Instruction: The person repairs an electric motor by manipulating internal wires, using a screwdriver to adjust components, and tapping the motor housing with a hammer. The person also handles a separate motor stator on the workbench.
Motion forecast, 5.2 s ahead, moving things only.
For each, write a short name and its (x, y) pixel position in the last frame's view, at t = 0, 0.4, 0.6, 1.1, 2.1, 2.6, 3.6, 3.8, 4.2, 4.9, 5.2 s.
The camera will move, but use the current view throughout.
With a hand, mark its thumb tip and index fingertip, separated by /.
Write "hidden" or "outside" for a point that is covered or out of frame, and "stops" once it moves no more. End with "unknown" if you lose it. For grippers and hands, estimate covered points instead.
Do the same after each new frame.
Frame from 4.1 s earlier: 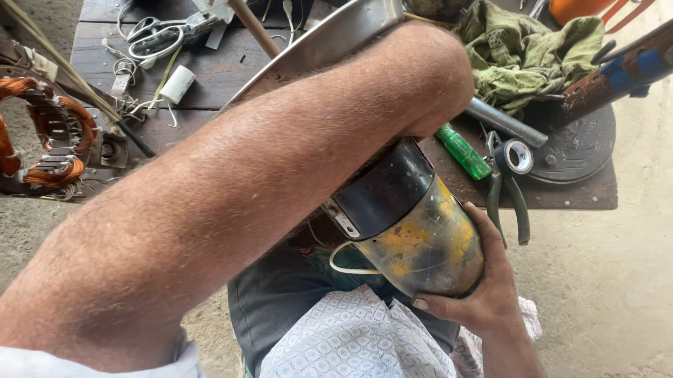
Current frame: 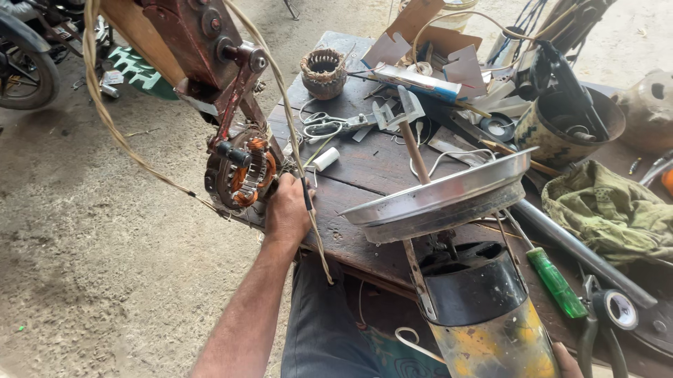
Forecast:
yellow and black electric motor with steel bowl: hidden (462, 283) (467, 294) (465, 302) (459, 303) (460, 300) (460, 292) (466, 297) (486, 299) (475, 299) (465, 294)
green-handled screwdriver: (540, 262) (540, 262) (540, 262) (540, 262) (540, 262) (540, 262) (540, 262) (540, 262) (540, 262) (542, 269) (664, 345)
left hand: (311, 192)/(304, 189) (302, 219)/(304, 214) (363, 290)/(363, 284) (561, 359)/(566, 350) (521, 350)/(538, 349) (548, 366)/(547, 349) (551, 353)/(578, 340) (563, 362)/(620, 338) outside/(648, 294) outside/(653, 298) outside/(620, 311)

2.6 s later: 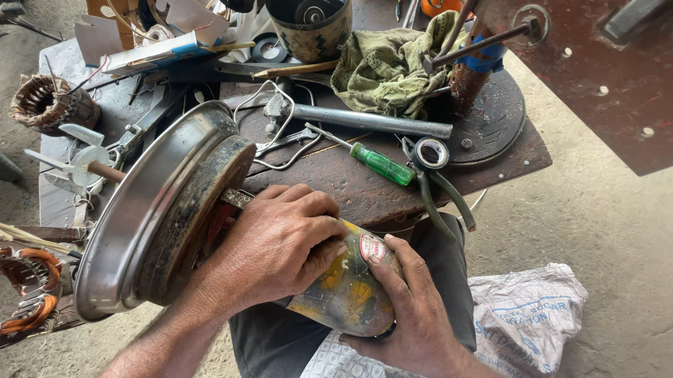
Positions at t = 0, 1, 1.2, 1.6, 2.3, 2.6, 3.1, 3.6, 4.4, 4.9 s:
yellow and black electric motor with steel bowl: (250, 250) (248, 243) (247, 246) (241, 243) (239, 248) (238, 247) (241, 249) (239, 249) (241, 243) (236, 243)
green-handled screwdriver: (362, 153) (362, 153) (362, 153) (362, 153) (358, 151) (419, 163) (429, 193) (422, 195) (413, 187) (428, 188)
left hand: (337, 251)/(338, 234) (337, 237)/(353, 210) (339, 241)/(360, 192) (348, 269)/(345, 146) (348, 268)/(351, 146) (346, 266)/(347, 172) (343, 272)/(338, 210) (340, 274)/(338, 214) (341, 268)/(338, 211) (341, 265)/(346, 192)
right hand: (345, 340)/(375, 258) (344, 333)/(372, 247) (342, 334)/(372, 246) (366, 331)/(385, 232) (372, 174)/(368, 155) (432, 197)/(425, 171) (455, 209)/(437, 177) (454, 220)/(408, 183) (422, 200)/(379, 130) (447, 203)/(402, 126)

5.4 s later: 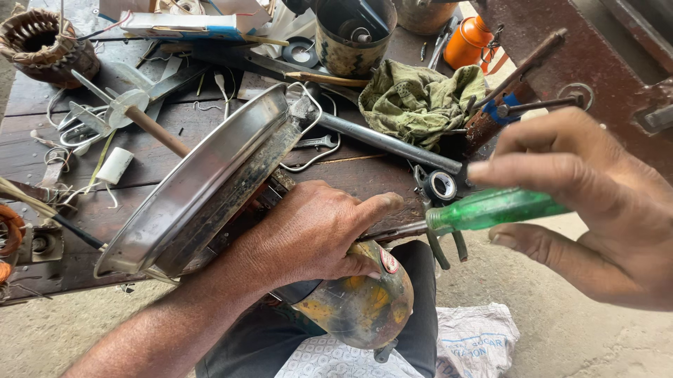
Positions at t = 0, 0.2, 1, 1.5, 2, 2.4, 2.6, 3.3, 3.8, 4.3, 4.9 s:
yellow and black electric motor with steel bowl: (273, 242) (275, 243) (277, 244) (273, 246) (274, 247) (273, 250) (273, 253) (268, 250) (264, 249) stops
green-handled screwdriver: (450, 218) (454, 222) (459, 217) (447, 224) (455, 217) (463, 235) (456, 237) (453, 220) (434, 230) (423, 233) (429, 239)
left hand: (379, 281)/(397, 197) (379, 283)/(400, 196) (378, 284)/(403, 196) (379, 287)/(406, 198) (380, 291)/(407, 199) (378, 294)/(405, 203) (380, 294)/(408, 203) (376, 294)/(403, 204) (375, 296)/(403, 204) (376, 299)/(400, 206) (366, 302)/(395, 209)
right hand: (497, 242)/(479, 175) (493, 231)/(478, 160) (506, 236)/(493, 167) (484, 230)/(469, 180) (478, 225)/(472, 147) (496, 254)/(483, 171) (486, 242)/(477, 164) (471, 216)/(473, 152) (475, 243)/(473, 175) (469, 235)/(467, 174) (465, 251)/(462, 208)

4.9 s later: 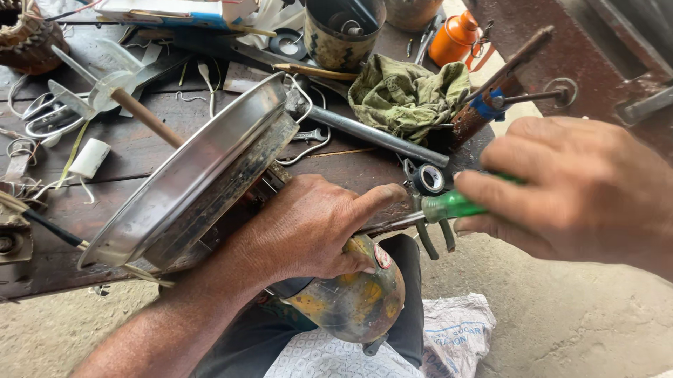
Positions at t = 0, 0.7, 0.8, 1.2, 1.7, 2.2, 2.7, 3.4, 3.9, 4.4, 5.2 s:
yellow and black electric motor with steel bowl: (268, 233) (264, 237) (263, 240) (266, 246) (271, 245) (272, 247) (270, 247) (278, 245) stops
green-handled screwdriver: (444, 207) (440, 214) (442, 215) (425, 230) (442, 230) (448, 236) (429, 231) (450, 238) (424, 234) (440, 236) (359, 213)
left hand: (373, 278)/(399, 189) (372, 281)/(397, 190) (369, 287)/(400, 196) (362, 290)/(384, 206) (367, 288)/(388, 201) (366, 298)/(395, 207) (354, 295)/(358, 243) (363, 298)/(386, 218) (358, 298)/(388, 217) (362, 298)/(384, 217) (393, 216)/(388, 191)
right hand: (468, 225)/(466, 185) (457, 226)/(481, 192) (453, 236)/(472, 194) (443, 245)/(445, 202) (454, 244)/(455, 205) (455, 253)/(467, 221) (460, 231)/(448, 211) (443, 264)/(458, 227) (447, 232)/(446, 209) (441, 254)/(442, 224) (336, 372)/(388, 284)

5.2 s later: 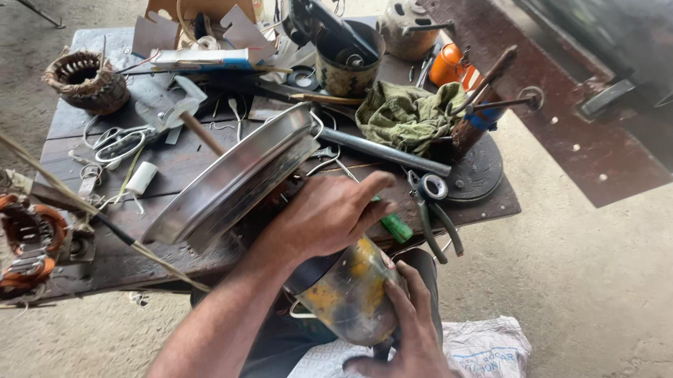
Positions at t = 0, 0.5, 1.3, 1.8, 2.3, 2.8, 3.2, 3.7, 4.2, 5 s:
yellow and black electric motor with steel bowl: (294, 239) (308, 239) (270, 263) (285, 224) (298, 216) (297, 210) (293, 209) (299, 211) (303, 210) (276, 237)
left hand: (394, 208)/(390, 188) (208, 263)/(159, 263) (254, 199)/(191, 160) (270, 101)/(268, 73) (313, 79)/(310, 75) (326, 190)/(309, 157) (303, 184)/(290, 196) (312, 182)/(301, 184) (314, 169)/(304, 153) (297, 203)/(277, 204)
right hand: (350, 359)/(395, 273) (360, 345)/(397, 255) (378, 307)/(350, 273) (368, 321)/(379, 253) (333, 339)/(385, 246) (341, 327)/(384, 233) (332, 322)/(375, 229) (359, 324)/(375, 219) outside/(589, 328) (428, 228)/(423, 213)

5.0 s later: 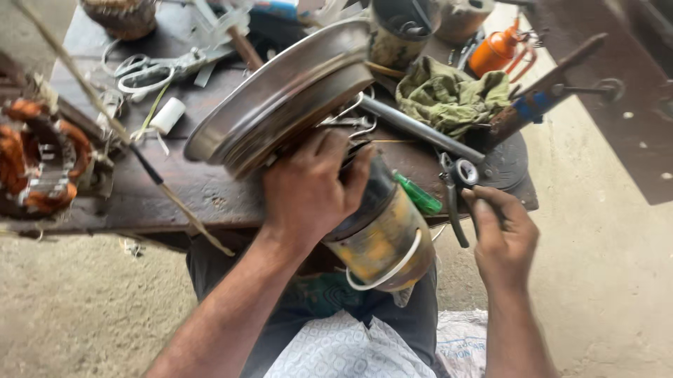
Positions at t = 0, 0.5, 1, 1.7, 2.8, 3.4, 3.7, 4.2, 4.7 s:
yellow and black electric motor with steel bowl: (339, 184) (329, 171) (315, 117) (304, 163) (281, 109) (277, 101) (275, 103) (271, 100) (271, 98)
steel ball-peen hammer: (408, 123) (403, 120) (426, 64) (410, 283) (415, 269) (383, 254) (395, 255) (376, 259) (391, 260)
left hand: (368, 152)/(344, 152) (321, 136)/(312, 123) (298, 105)/(295, 95) (285, 117)/(279, 116) (295, 167)/(272, 82) (293, 157)/(268, 79) (284, 156)/(267, 79) (282, 156)/(264, 82) (284, 149)/(266, 73)
right hand: (476, 199)/(473, 184) (405, 128)/(405, 111) (437, 105)/(450, 95) (360, 277)/(379, 262) (395, 252)/(394, 245) (372, 224)/(382, 223) (391, 222)/(400, 224) (363, 227)/(373, 224) (379, 232)/(391, 230)

